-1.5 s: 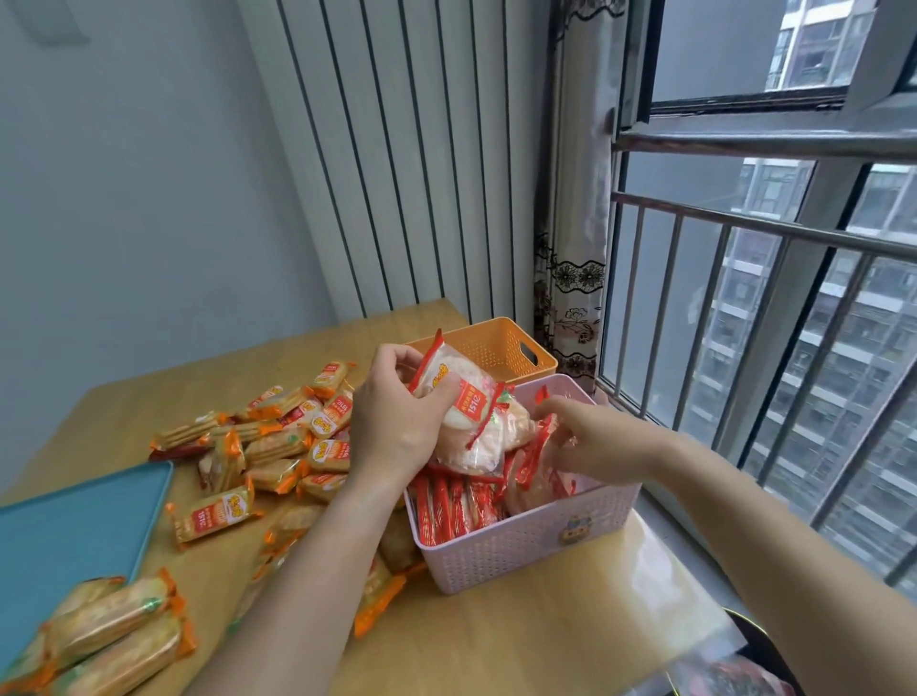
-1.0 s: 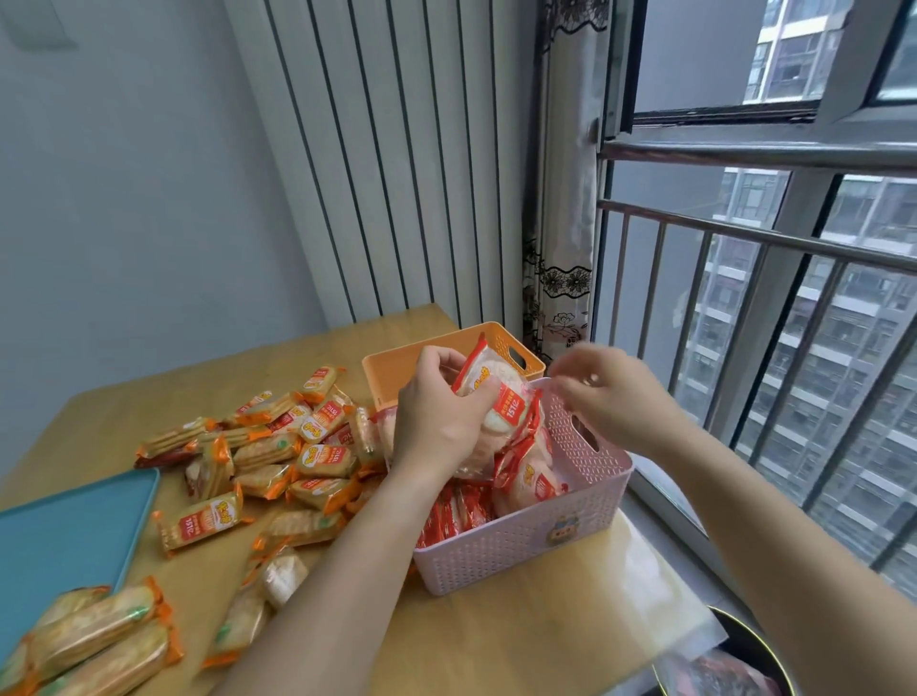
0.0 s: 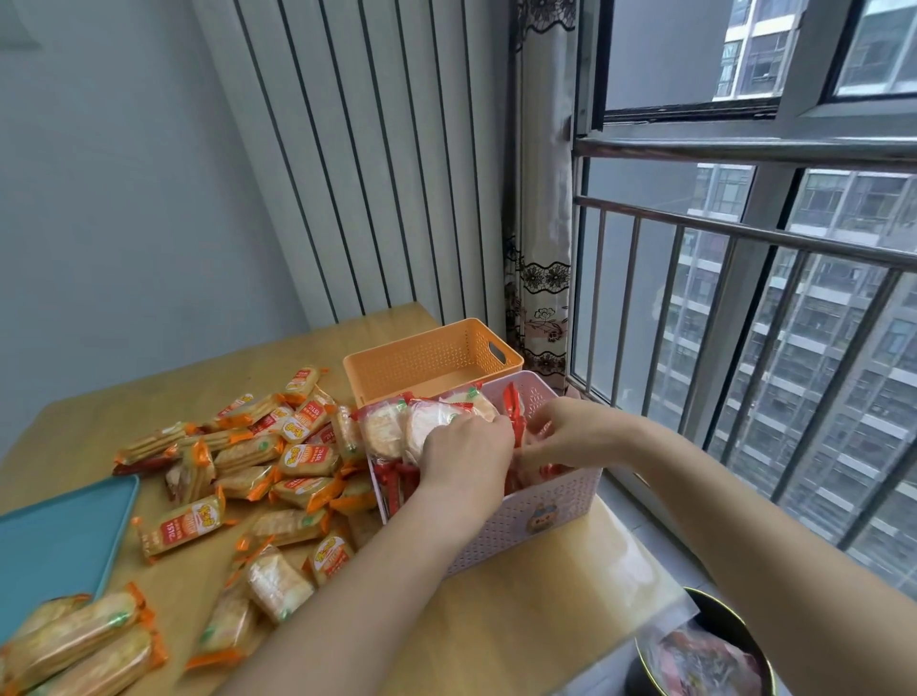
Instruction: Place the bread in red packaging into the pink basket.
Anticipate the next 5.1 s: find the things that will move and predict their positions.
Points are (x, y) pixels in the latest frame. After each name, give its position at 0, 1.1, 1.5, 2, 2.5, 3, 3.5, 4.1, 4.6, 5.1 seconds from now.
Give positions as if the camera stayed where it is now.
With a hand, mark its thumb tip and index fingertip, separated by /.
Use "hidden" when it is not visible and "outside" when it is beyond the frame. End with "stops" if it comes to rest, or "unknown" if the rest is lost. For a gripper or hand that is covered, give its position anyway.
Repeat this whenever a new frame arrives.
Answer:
red-wrapped round bread: (521, 438) (520, 464) hidden hidden hidden hidden hidden hidden hidden hidden
red-wrapped round bread: (470, 406) (488, 402) (534, 429) (517, 432) hidden hidden hidden hidden hidden hidden
red-wrapped round bread: (430, 428) (469, 417) (480, 413) (472, 362) (527, 358) (526, 407) (501, 419) hidden hidden hidden
red-wrapped round bread: (384, 429) (384, 429) (384, 429) (384, 429) (384, 429) (384, 429) (383, 414) (433, 391) (511, 379) (491, 398)
left hand: (471, 449)/(490, 426) (489, 389)/(471, 337) (494, 429)/(482, 378) (465, 338)/(465, 342) (503, 351)/(520, 352) (501, 409)/(492, 409) (438, 392)/(423, 370) (454, 379)/(451, 342) (486, 399)/(488, 394) (490, 398)/(498, 389)
right hand: (500, 454)/(534, 450) (510, 382)/(485, 341) (537, 425)/(545, 410) (528, 366)/(506, 346) (513, 349)/(530, 377) (549, 378)/(541, 378) (509, 404)/(508, 418) (451, 393)/(433, 343) (508, 366)/(542, 371) (500, 418)/(511, 420)

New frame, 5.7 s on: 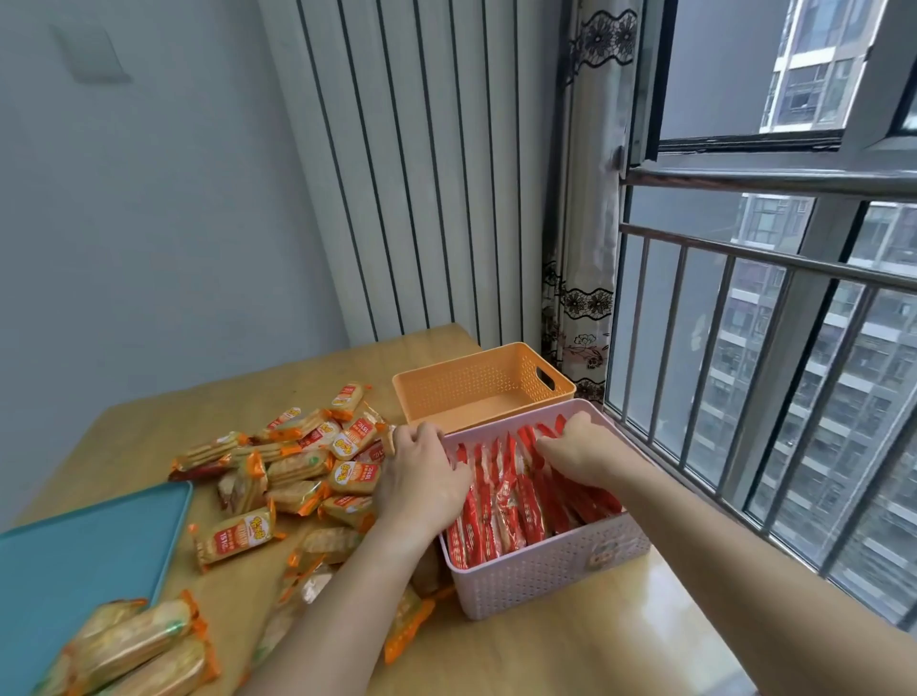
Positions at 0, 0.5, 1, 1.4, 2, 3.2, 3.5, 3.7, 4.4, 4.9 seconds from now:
red-wrapped round bread: hidden hidden hidden hidden (288, 393) (240, 469) (242, 399) (276, 396) hidden hidden
bunch of red-wrapped breads: (201, 471) (201, 471) (210, 467) (216, 464) (224, 461) (214, 464) (206, 430) (250, 425) (241, 459) (218, 429)
red-wrapped round bread: hidden hidden hidden hidden (373, 454) (373, 454) (373, 454) (373, 454) (341, 454) (289, 419)
left hand: (465, 454)/(440, 429) (468, 452)/(462, 444) (246, 464)/(266, 467) (244, 428)/(262, 426) (213, 452)/(219, 432) (215, 490)/(214, 461) (224, 445)/(213, 413) (275, 441)/(266, 404) (259, 467)/(254, 452) (226, 439)/(246, 411)
right hand: (537, 432)/(566, 442) (534, 421)/(554, 443) (347, 423)/(335, 434) (298, 445)/(321, 437) (279, 389)/(294, 381) (232, 481)/(262, 452) (239, 420)/(224, 406) (248, 396)/(241, 405) (351, 447)/(349, 440) (315, 398)/(308, 412)

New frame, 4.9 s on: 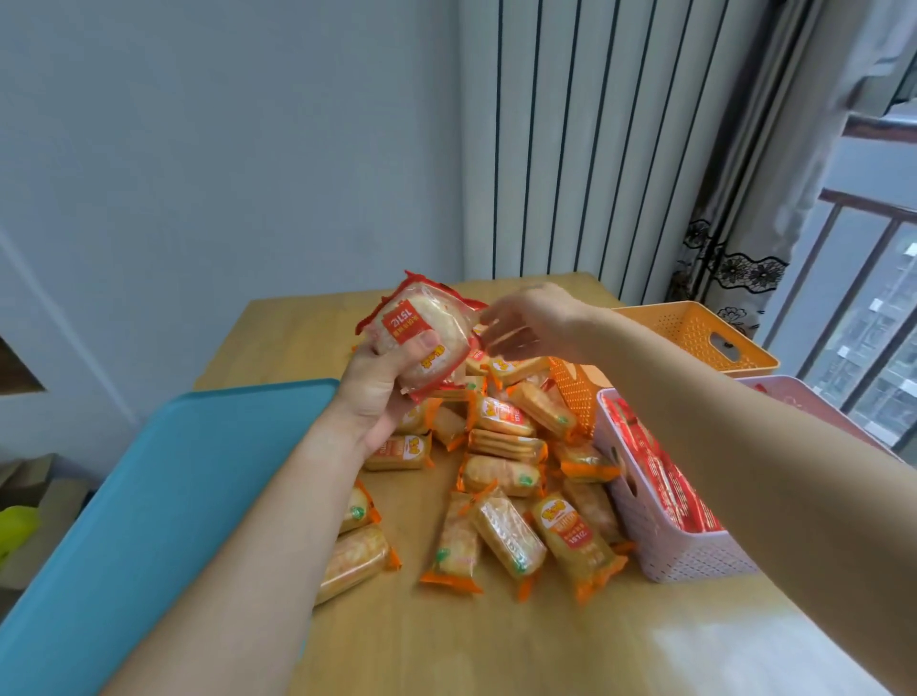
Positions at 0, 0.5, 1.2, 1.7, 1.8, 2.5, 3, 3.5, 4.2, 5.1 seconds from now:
bunch of red-wrapped breads: (423, 333) (407, 341) (396, 346) (532, 322) (616, 318) (705, 415) (736, 403) (736, 403) (749, 403) (685, 399)
red-wrapped round bread: hidden (536, 397) (577, 355) (620, 310) (698, 312) hidden hidden hidden hidden hidden
red-wrapped round bread: hidden hidden hidden hidden hidden (727, 426) (882, 397) (904, 425) (831, 470) hidden
left hand: (447, 343)/(434, 321) (427, 342)/(409, 329) (411, 343)/(395, 332) (541, 319)/(531, 307) (632, 322)/(619, 310) (725, 402)/(694, 378) (905, 353)/(867, 348) (842, 461)/(883, 471) (810, 395)/(806, 377) (879, 344)/(850, 314)
right hand: (499, 321)/(484, 334) (450, 411)/(455, 424) (498, 384)/(505, 349) (607, 273)/(611, 253) (705, 257)/(690, 256) (741, 372)/(745, 358) (882, 371)/(847, 318) (915, 461)/(906, 387) (840, 470)/(797, 447) (881, 306)/(887, 331)

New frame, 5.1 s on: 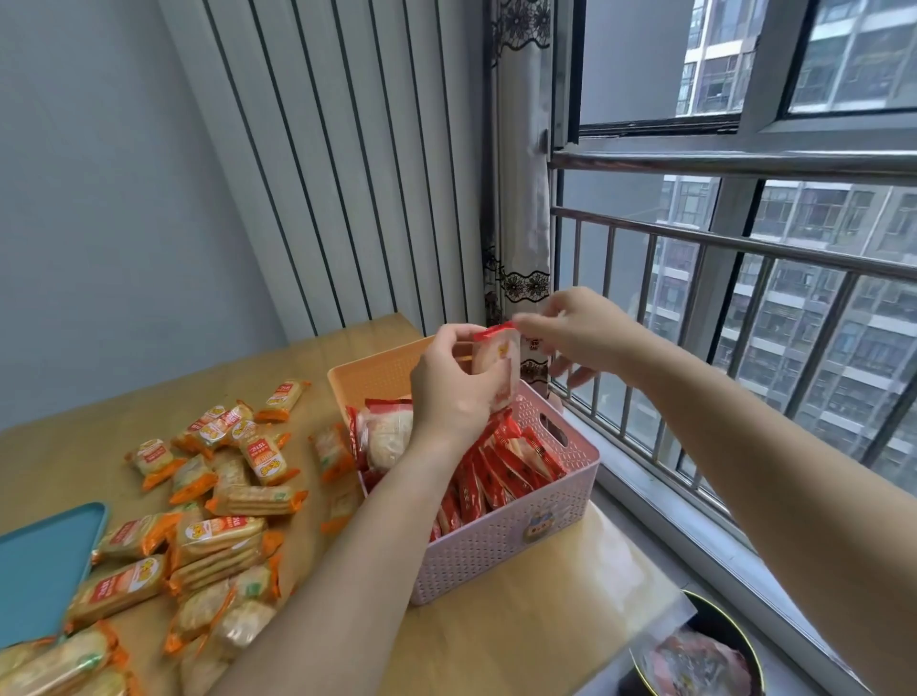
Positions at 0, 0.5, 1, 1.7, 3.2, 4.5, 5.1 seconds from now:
bunch of red-wrapped breads: (387, 435) (409, 432) (409, 442) (400, 437) (400, 437) hidden hidden
red-wrapped round bread: (494, 366) (531, 386) (529, 427) hidden hidden hidden hidden
red-wrapped round bread: (478, 416) (478, 416) (477, 419) (511, 391) (574, 440) hidden hidden
red-wrapped round bread: hidden hidden hidden hidden hidden (440, 386) (538, 359)
left hand: (511, 352)/(489, 333) (471, 382)/(485, 362) (472, 415)/(467, 371) (508, 371)/(479, 348) (522, 444)/(550, 444) (437, 358)/(422, 342) (479, 387)/(499, 374)
right hand: (510, 321)/(529, 337) (534, 370)/(542, 383) (524, 396)/(530, 400) (532, 379)/(512, 373) (546, 416)/(560, 430) (455, 334)/(466, 369) (541, 360)/(550, 342)

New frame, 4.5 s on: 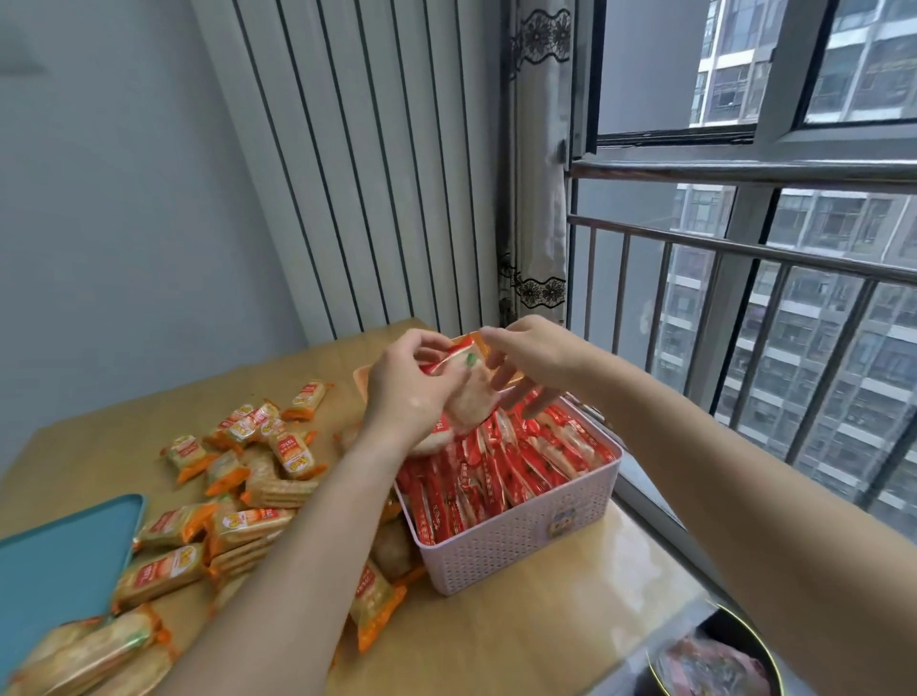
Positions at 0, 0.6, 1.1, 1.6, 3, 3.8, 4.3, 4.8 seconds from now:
red-wrapped round bread: (468, 385) (560, 360) (547, 395) (543, 407) hidden hidden hidden hidden
red-wrapped round bread: (427, 441) (427, 441) (427, 441) (427, 441) (442, 410) (494, 468) (481, 486) (472, 481)
left hand: (466, 357)/(451, 342) (503, 387)/(522, 375) (513, 405)/(536, 412) (516, 398)/(537, 401) (442, 377)/(436, 368) (465, 479)/(443, 492) (464, 452)/(448, 489) (460, 421)/(455, 432)
right hand: (483, 334)/(492, 369) (564, 361)/(573, 344) (537, 387)/(557, 376) (523, 389)/(554, 412) (433, 374)/(448, 389) (504, 440)/(514, 451) (488, 446)/(494, 449) (473, 433)/(484, 459)

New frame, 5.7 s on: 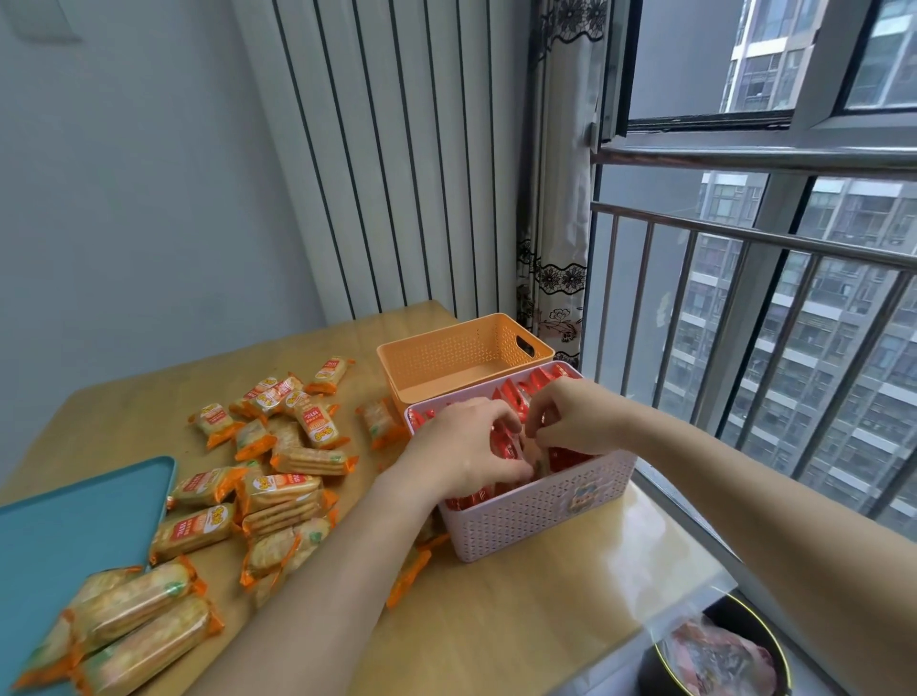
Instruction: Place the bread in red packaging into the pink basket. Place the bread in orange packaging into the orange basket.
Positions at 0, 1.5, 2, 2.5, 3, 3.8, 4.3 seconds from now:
pink perforated basket: (527, 485) (399, 402) (335, 323) (455, 334) (454, 344) stops
orange perforated basket: (464, 357) (464, 357) (481, 380) (507, 397) (501, 394) (497, 427) (497, 427)
orange-wrapped long bread: (405, 574) (405, 574) (405, 574) (405, 574) (405, 574) (412, 548) (401, 577)
orange-wrapped long bread: (333, 580) (333, 580) (333, 580) (333, 580) (333, 580) (289, 546) (276, 594)
left hand: (538, 464)/(524, 428) (262, 397)/(278, 418) (243, 335)/(260, 353) (384, 322)/(391, 339) (385, 362)/(386, 375) (284, 572)/(280, 527) (319, 613)/(258, 552)
right hand: (534, 431)/(526, 436) (535, 353)/(510, 350) (407, 420)/(444, 421) (441, 474)/(468, 457) (424, 429)/(432, 409) (376, 562)/(400, 466) (367, 603)/(382, 512)

